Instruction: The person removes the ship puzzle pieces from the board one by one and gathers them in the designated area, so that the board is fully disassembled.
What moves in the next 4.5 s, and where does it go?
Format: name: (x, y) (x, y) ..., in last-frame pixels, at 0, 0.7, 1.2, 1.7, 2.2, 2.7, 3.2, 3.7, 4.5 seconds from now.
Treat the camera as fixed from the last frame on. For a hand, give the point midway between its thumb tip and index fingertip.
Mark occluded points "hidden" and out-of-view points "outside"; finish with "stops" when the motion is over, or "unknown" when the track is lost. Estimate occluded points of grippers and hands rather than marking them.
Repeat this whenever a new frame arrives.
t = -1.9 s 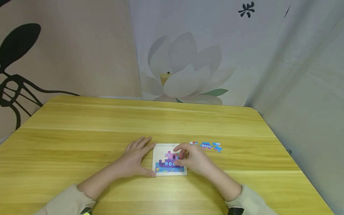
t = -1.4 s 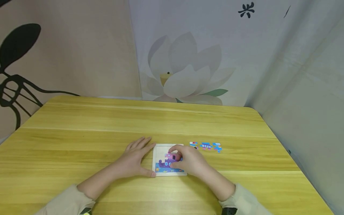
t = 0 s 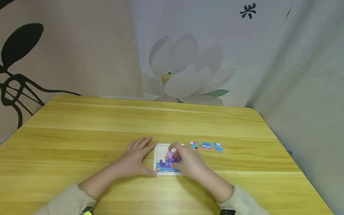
pink ship cabin puzzle piece: (170, 156) (172, 156) (183, 155) (196, 154) (207, 155) (210, 157) (210, 158) (209, 158) hidden
right hand: (166, 157) (169, 153) (180, 152) (193, 152) (204, 153) (207, 152) (205, 154) (204, 155) (194, 152)

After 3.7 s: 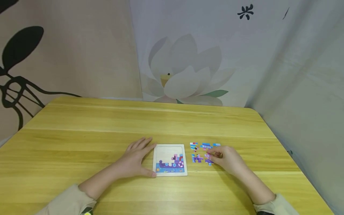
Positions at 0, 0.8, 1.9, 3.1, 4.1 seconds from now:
right hand: (204, 155) (193, 152) (176, 158) stops

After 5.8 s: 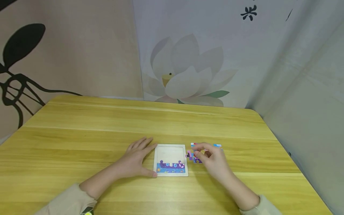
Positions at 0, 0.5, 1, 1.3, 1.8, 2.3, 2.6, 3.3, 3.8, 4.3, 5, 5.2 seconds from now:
purple and pink edge puzzle piece: (192, 156) (205, 154) (219, 156) (221, 159) (222, 161) stops
right hand: (190, 152) (204, 151) (218, 152) (220, 154) (221, 158) (220, 159) (220, 160) (208, 153) (186, 156) (169, 161) (160, 165) (160, 165)

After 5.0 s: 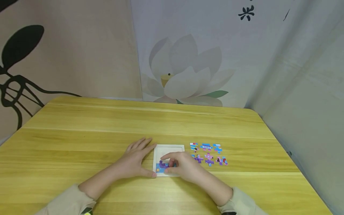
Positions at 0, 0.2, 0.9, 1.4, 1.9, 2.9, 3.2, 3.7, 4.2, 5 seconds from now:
blue corner puzzle piece with orange fish: (161, 168) (161, 168) (161, 167) (161, 167) (162, 167) (168, 166) (178, 166) (194, 170) (199, 174) (200, 173)
right hand: (159, 166) (159, 166) (159, 166) (159, 166) (161, 163) (167, 160) (176, 161) (190, 165) (195, 170) (195, 169)

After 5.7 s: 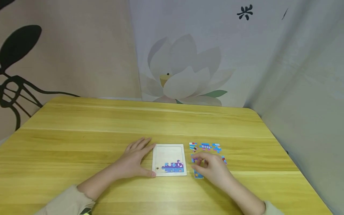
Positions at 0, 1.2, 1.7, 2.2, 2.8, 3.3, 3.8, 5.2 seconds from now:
blue and purple porthole puzzle piece: (170, 168) (169, 167) (170, 167) (169, 167) (170, 167) (171, 163) (177, 158) (208, 167)
right hand: (188, 163) (170, 168) (170, 169) (170, 169) (171, 168) (172, 164) (179, 158) (209, 166)

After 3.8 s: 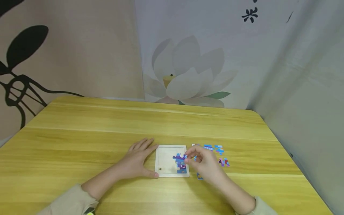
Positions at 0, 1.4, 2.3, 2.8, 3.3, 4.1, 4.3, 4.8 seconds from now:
blue and purple porthole puzzle piece: (181, 159) (211, 169) (215, 174) (214, 174) (214, 176) hidden hidden hidden
right hand: (182, 159) (212, 168) (213, 172) (213, 172) (205, 167) (183, 165) (181, 165) (179, 167)

